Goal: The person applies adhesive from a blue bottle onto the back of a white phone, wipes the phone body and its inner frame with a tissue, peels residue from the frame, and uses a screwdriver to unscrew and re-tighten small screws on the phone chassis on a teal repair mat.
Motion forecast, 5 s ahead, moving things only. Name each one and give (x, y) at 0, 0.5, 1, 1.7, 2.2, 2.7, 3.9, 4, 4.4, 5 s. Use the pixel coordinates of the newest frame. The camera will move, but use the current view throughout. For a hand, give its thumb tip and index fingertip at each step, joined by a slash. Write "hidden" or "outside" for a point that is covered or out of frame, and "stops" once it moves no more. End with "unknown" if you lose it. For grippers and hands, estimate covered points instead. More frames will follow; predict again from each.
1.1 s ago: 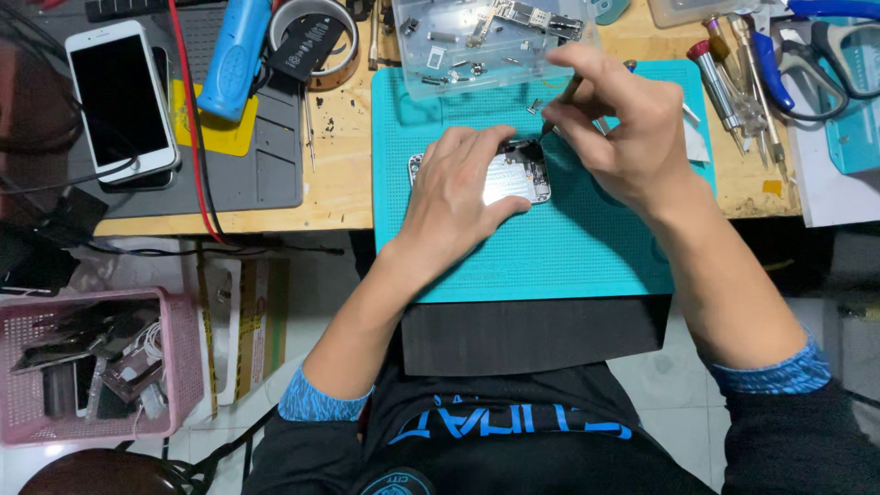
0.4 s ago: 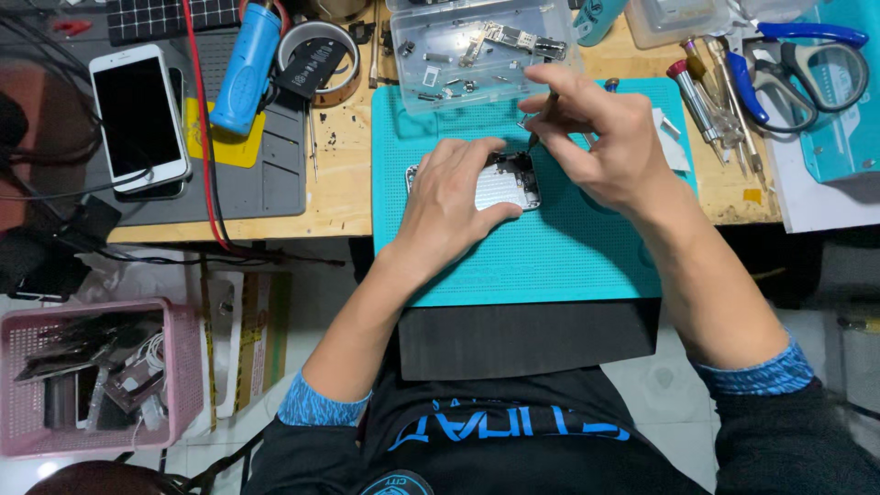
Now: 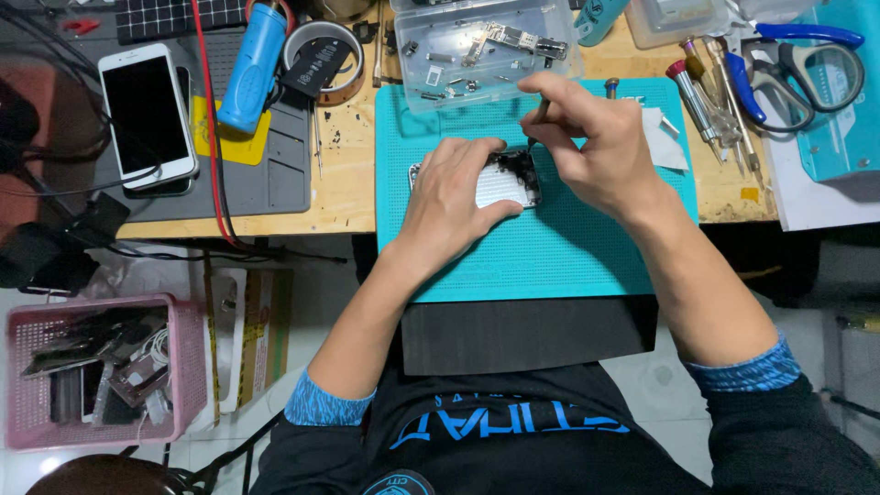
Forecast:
brass-handled precision screwdriver: (539, 118) (548, 114) (549, 115) (535, 27) (558, 25) (535, 54) (558, 41) (566, 40) (584, 48) (546, 43)
left hand: (517, 209)/(501, 143) (515, 210)/(501, 146) (515, 210)/(501, 149) (500, 176)/(480, 126) (481, 110)/(476, 92) (472, 119)/(469, 103) (485, 186)/(492, 167) (486, 195)/(500, 164) (479, 185)/(483, 159) (491, 166)/(486, 165)
right hand: (537, 126)/(526, 83) (545, 130)/(541, 75) (547, 134)/(545, 78) (537, 39)/(536, 11) (552, 46)/(554, 30) (542, 65)/(536, 60) (590, 26)/(585, 45) (602, 26)/(596, 47) (625, 23)/(618, 57) (534, 55)/(545, 51)

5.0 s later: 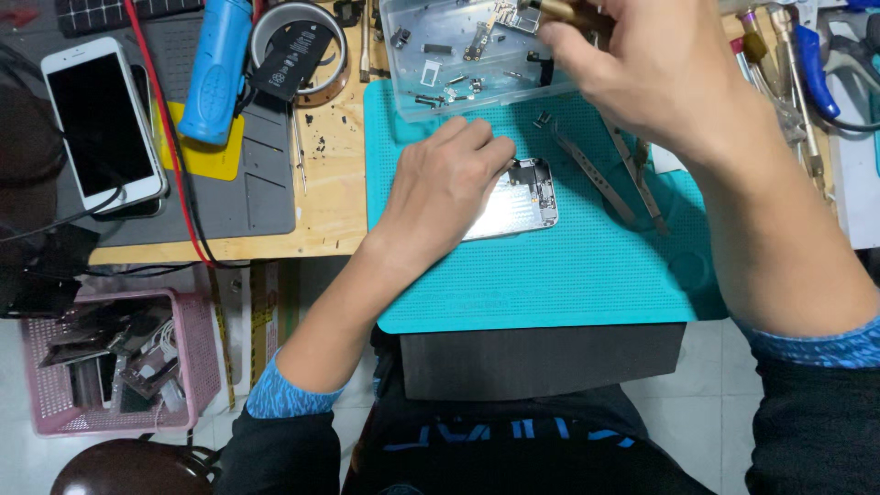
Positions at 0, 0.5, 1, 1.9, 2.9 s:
brass-handled precision screwdriver: (575, 15) (523, 34) (573, 38) (591, 140) (577, 166)
left hand: (503, 165)/(497, 164) (507, 161)/(503, 157) (516, 143)/(510, 100) (509, 178)/(508, 166) (502, 175)/(496, 169)
right hand: (559, 31)/(572, 25) (526, 62)/(529, 37) (548, 70)/(560, 68) (554, 171)/(560, 142) (544, 177)/(551, 159)

